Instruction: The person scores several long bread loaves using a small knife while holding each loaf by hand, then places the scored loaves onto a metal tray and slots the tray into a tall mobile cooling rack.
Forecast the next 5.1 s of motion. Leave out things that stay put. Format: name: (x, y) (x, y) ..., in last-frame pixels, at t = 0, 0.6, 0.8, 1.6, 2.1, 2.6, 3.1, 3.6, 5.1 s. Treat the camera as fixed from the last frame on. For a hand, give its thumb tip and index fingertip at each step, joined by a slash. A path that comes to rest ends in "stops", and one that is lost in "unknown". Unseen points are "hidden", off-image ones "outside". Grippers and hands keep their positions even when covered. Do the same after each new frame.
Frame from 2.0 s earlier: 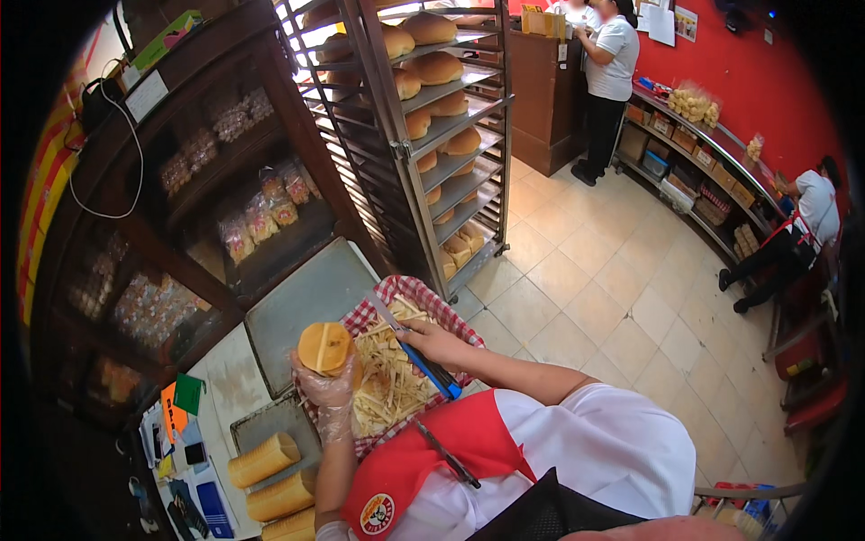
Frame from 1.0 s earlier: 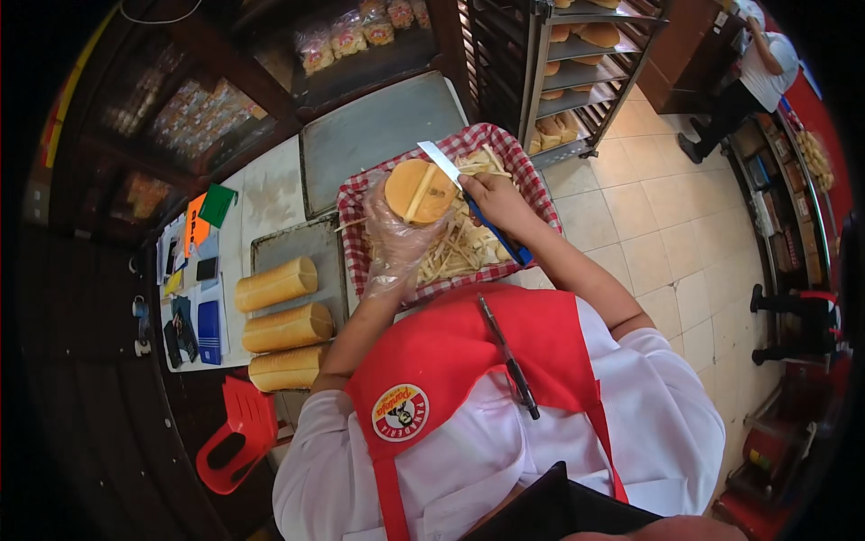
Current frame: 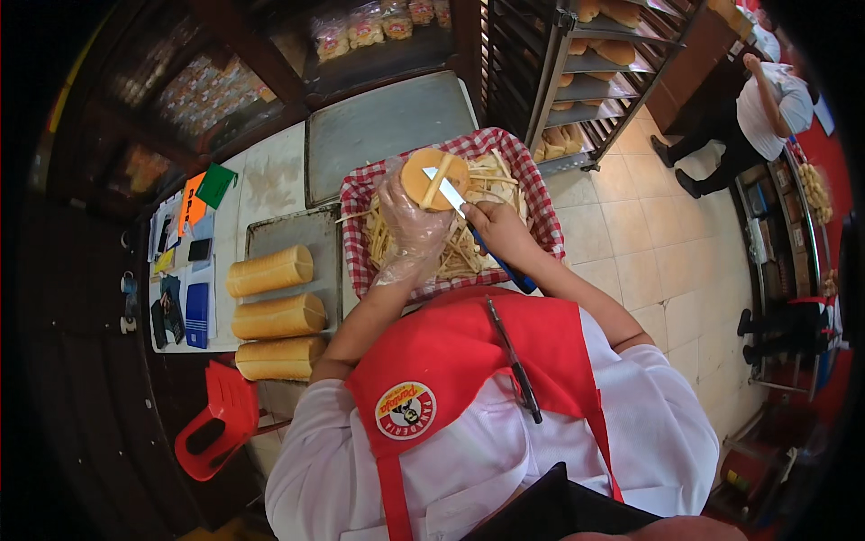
ridged cylindrical bread loaf: (434, 183) (437, 175) (421, 161) (445, 179) (447, 182) (435, 178) (438, 179) (418, 165) (415, 187)
blue-handled utility knife: (480, 233) (468, 226) (481, 233) (497, 192) (490, 207) (481, 229) (486, 213) (485, 243) (481, 216)
left hand: (454, 198)/(408, 166) (454, 191)/(408, 158) (448, 179)/(400, 146) (459, 195)/(415, 159) (461, 197)/(418, 162) (453, 192)/(410, 160) (455, 191)/(414, 159) (437, 184)/(395, 150) (443, 207)/(376, 176)
right hand: (464, 206)/(474, 229) (454, 204)/(462, 225) (470, 210)/(475, 230) (487, 176)/(496, 195) (479, 185)/(484, 209) (468, 204)/(478, 228) (474, 192)/(483, 214) (470, 220)/(481, 243) (465, 195)/(473, 211)

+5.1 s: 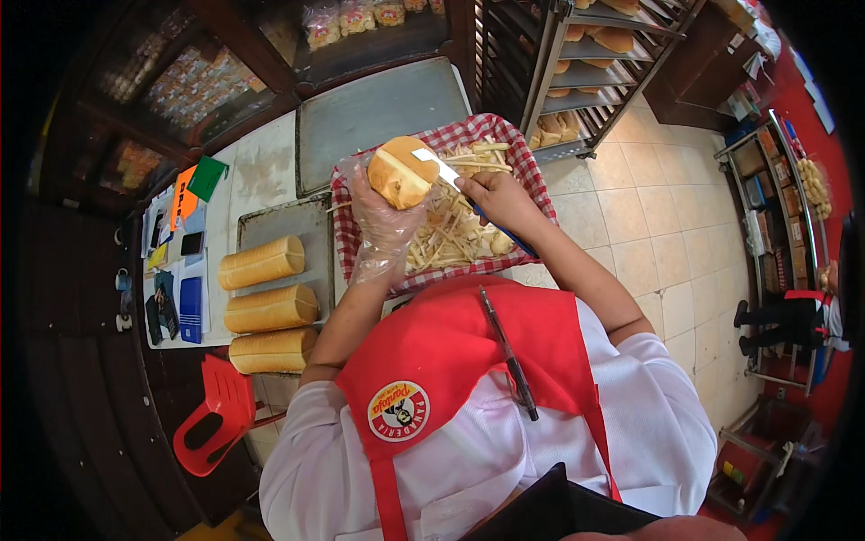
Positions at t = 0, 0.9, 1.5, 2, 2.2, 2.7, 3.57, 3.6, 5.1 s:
ridged cylindrical bread loaf: (406, 174) (400, 180) (402, 184) (405, 181) (400, 162) (412, 166) (414, 161) (412, 160) (404, 155)
blue-handled utility knife: (474, 203) (457, 222) (479, 203) (490, 215) (506, 191) (477, 178) (478, 178) (472, 182) (466, 181)
left hand: (435, 194)/(365, 163) (421, 196)/(349, 171) (374, 197)/(359, 151) (410, 170)/(355, 156) (423, 172)/(367, 150) (442, 183)/(369, 151) (444, 177)/(369, 143) (443, 177)/(368, 143) (435, 171)/(361, 138)
right hand: (457, 182)/(466, 198) (433, 196)/(446, 222) (491, 168)/(477, 181) (491, 193)/(476, 191) (504, 174)/(493, 170) (477, 178)/(477, 168) (479, 172)/(488, 171) (478, 177)/(486, 175) (465, 178)/(471, 173)

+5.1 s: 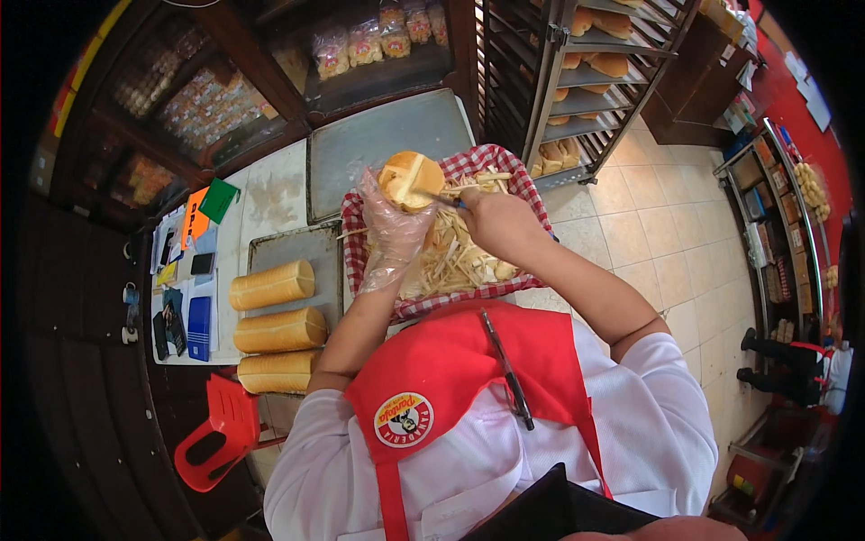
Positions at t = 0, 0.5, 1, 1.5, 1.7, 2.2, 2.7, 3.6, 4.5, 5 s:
ridged cylindrical bread loaf: (412, 184) (412, 183) (434, 207) (432, 207) (435, 205) (431, 205) (450, 209) (415, 252) (438, 244) (445, 246)
blue-handled utility knife: (470, 208) (462, 204) (467, 216) (455, 211) (456, 208) (469, 225) (504, 237) (491, 229) stops
left hand: (441, 199)/(371, 167) (438, 200)/(365, 167) (395, 182)/(386, 174) (381, 179)/(389, 176) (384, 173)/(388, 173) (372, 172)/(383, 162) (465, 218)/(399, 174) (399, 227)/(434, 222) (406, 239)/(459, 241) (412, 239)/(462, 241)
right hand: (469, 206)/(475, 201) (466, 203)/(470, 201) (460, 181)/(460, 183) (449, 187)/(456, 187) (447, 189)/(455, 188) (464, 201)/(465, 204) (502, 200)/(489, 213) (490, 225)/(481, 223) (492, 240)/(477, 218) (495, 236)/(481, 218)

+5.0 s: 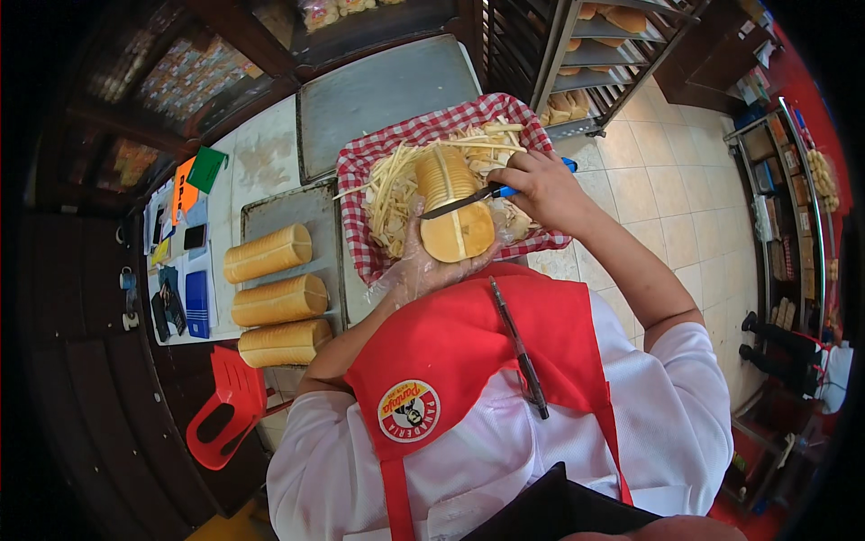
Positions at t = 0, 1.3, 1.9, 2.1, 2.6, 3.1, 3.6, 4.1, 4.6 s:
ridged cylindrical bread loaf: (453, 206) (451, 203) (448, 204) (446, 204) (444, 205) (429, 218) (421, 224) (416, 228) (400, 209)
blue-handled utility knife: (500, 191) (498, 174) (486, 170) (489, 161) (486, 156) (481, 158) (483, 158) (485, 155) (471, 171)
right hand: (509, 197)/(494, 177) (502, 182)/(490, 166) (494, 173)/(481, 159) (493, 167)/(481, 154) (488, 164)/(480, 151) (488, 165)/(478, 155) (486, 163)/(477, 158) (489, 157)/(483, 155) (455, 152)/(455, 163)

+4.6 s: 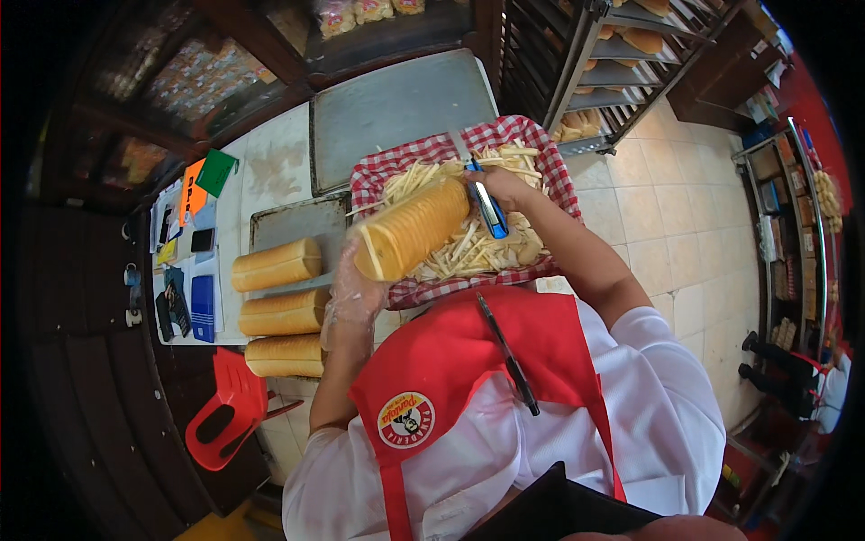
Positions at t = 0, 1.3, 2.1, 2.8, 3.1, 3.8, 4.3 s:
ridged cylindrical bread loaf: (411, 230) (353, 146) (324, 136) (314, 127) stops
blue-handled utility knife: (481, 192) (460, 179) (461, 183) (468, 166) (472, 171) (482, 168) (480, 168)
left hand: (345, 233)/(370, 221) (319, 162)/(346, 136) (300, 141)/(320, 117) (290, 133)/(310, 106) (288, 129)/(313, 101) (292, 132)/(303, 104) (301, 132)/(304, 106)
right hand: (466, 173)/(466, 183) (450, 179)/(462, 185) (457, 183)/(468, 186) (465, 165)/(476, 169) (469, 173)/(477, 173) (479, 172)/(491, 172) (478, 170)/(490, 168)

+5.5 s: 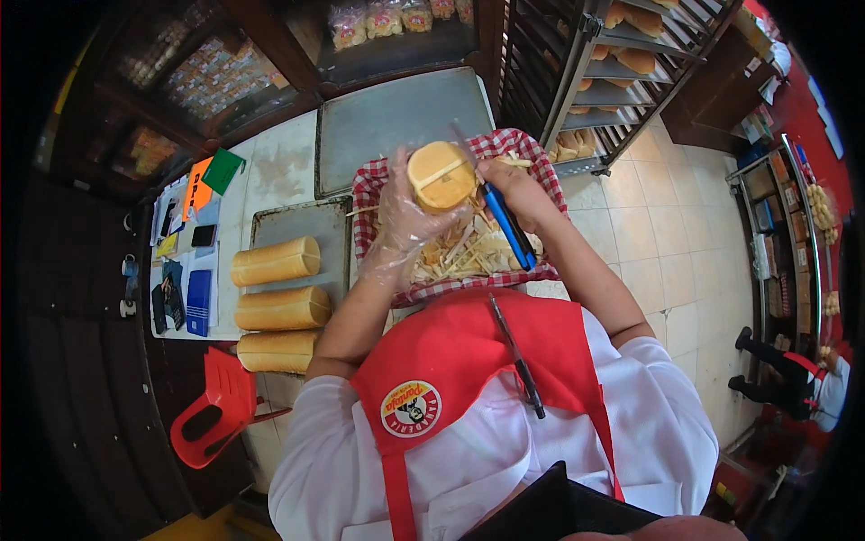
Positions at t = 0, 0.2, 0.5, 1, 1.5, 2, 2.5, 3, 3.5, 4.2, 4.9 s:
ridged cylindrical bread loaf: (441, 180) (433, 171) (437, 175) (445, 181) (461, 182) stops
blue-handled utility knife: (497, 206) (507, 201) (518, 214) (515, 224) (512, 203) (512, 200) (507, 208) (503, 219) (502, 213) (505, 199) (505, 193)
left hand: (465, 209)/(406, 152) (461, 194)/(398, 145) (464, 192)/(403, 154) (470, 198)/(410, 163) (482, 198)/(435, 160) (482, 194)/(436, 161) (480, 197)/(437, 162) (482, 197)/(442, 160) (481, 198)/(438, 158) (484, 194)/(445, 156) (477, 194)/(437, 159)
right hand: (484, 166)/(470, 170) (520, 167)/(502, 172) (522, 185)/(505, 186) (504, 225)/(501, 198) (508, 213)/(507, 202) (512, 212)/(512, 203) (510, 218)/(508, 207) (509, 217)/(506, 207) (503, 214)/(502, 203) (508, 210)/(503, 197) (506, 209)/(501, 195)

